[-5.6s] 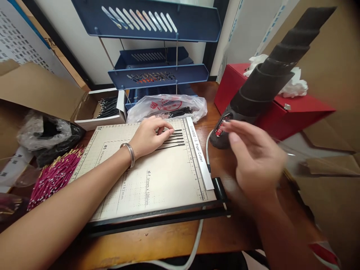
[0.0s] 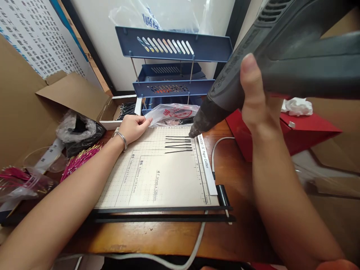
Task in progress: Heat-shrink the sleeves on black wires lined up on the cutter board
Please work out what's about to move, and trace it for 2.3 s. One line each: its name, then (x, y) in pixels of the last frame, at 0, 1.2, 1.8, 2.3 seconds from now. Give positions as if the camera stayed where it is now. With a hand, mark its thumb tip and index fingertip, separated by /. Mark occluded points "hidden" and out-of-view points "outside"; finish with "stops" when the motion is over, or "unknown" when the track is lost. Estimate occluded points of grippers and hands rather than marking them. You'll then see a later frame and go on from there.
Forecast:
dark gray heat gun: (267, 51) (270, 50) (266, 48) (274, 45)
left hand: (151, 120)/(139, 129) (157, 122)/(143, 131) (158, 124)/(145, 133) (173, 144)/(169, 128)
right hand: (242, 61)/(246, 48) (243, 62)/(250, 52) (241, 58)/(247, 45) (245, 53)/(253, 32)

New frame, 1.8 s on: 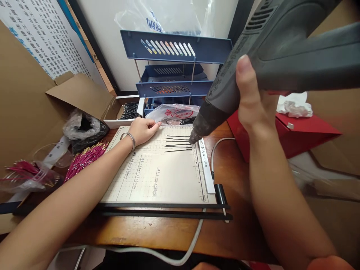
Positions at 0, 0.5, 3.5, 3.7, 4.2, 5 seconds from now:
dark gray heat gun: (263, 51) (270, 49) (273, 55) (273, 53) (269, 53) (264, 54)
left hand: (160, 123)/(147, 132) (174, 143)/(171, 127) (177, 161)/(146, 196) (172, 142)/(151, 158) (185, 150)/(179, 135) (186, 150)/(178, 134)
right hand: (238, 61)/(246, 48) (242, 56)/(251, 36) (252, 59)/(260, 44) (248, 56)/(255, 41) (244, 60)/(253, 45) (239, 64)/(250, 48)

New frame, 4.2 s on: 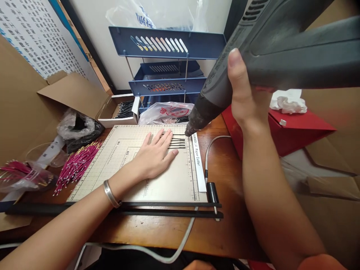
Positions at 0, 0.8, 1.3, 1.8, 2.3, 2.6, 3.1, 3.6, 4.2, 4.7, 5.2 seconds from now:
dark gray heat gun: (256, 46) (252, 48) (249, 48) (251, 49) (250, 50) (249, 48) (247, 49) (247, 48) (255, 43) (251, 45) (252, 46)
left hand: (178, 149)/(173, 134) (179, 148)/(173, 133) (174, 146)/(173, 135) (174, 145)/(173, 135) (174, 147)/(171, 132) (172, 145)/(171, 131) (167, 140)/(163, 126) (170, 142)/(167, 127) (176, 159)/(173, 140) (166, 157)/(166, 154) (175, 153)/(173, 141)
right hand: (229, 55)/(240, 39) (225, 59)/(238, 42) (227, 60)/(235, 44) (228, 63)/(236, 44) (229, 62)/(232, 41) (231, 62)/(230, 39) (222, 60)/(229, 42) (228, 65)/(233, 42) (233, 57)/(240, 37) (228, 58)/(233, 36) (229, 56)/(240, 30)

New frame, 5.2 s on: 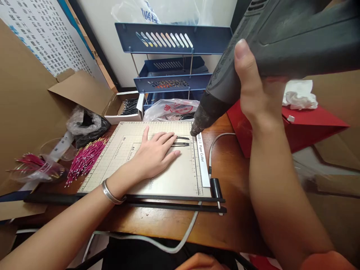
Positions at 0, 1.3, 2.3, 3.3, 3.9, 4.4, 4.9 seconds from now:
dark gray heat gun: (262, 38) (227, 110) (245, 117) (249, 119) stops
right hand: (237, 49)/(249, 21) (247, 101)/(217, 95) (251, 119)/(239, 109) (185, 129)/(193, 124) (187, 142)/(196, 127) (188, 147)/(196, 126) (188, 142)/(197, 126)

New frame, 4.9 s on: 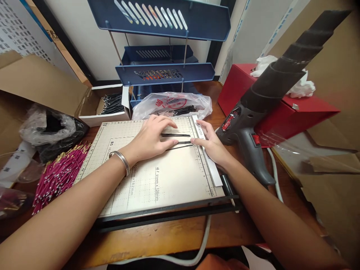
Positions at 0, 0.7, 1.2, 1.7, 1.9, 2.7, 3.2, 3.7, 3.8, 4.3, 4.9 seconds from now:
left hand: (178, 141)/(175, 131) (176, 135)/(172, 138) (175, 132)/(171, 136) (173, 131)/(170, 134) (174, 133)/(172, 133) (175, 135)/(176, 135) (176, 137)/(177, 136) (177, 137)/(178, 136) (176, 136)/(177, 136) (176, 140)/(176, 138) (179, 145)/(179, 138)

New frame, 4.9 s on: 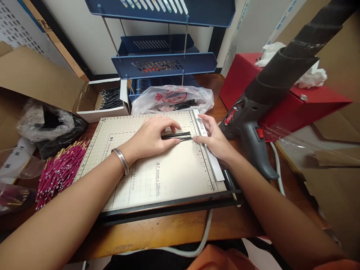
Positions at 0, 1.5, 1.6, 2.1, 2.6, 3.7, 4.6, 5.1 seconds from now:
bunch of black sleeved wires: (177, 137) (154, 138) (138, 129) (107, 88) (109, 88) hidden hidden hidden
left hand: (179, 140)/(179, 133) (141, 138)/(138, 145) (131, 131)/(125, 135) (117, 93)/(102, 93) (106, 89)/(108, 86) (175, 103)/(177, 105) (184, 102)/(183, 105) (185, 105)/(185, 108)
right hand: (192, 139)/(197, 116) (192, 130)/(197, 117) stops

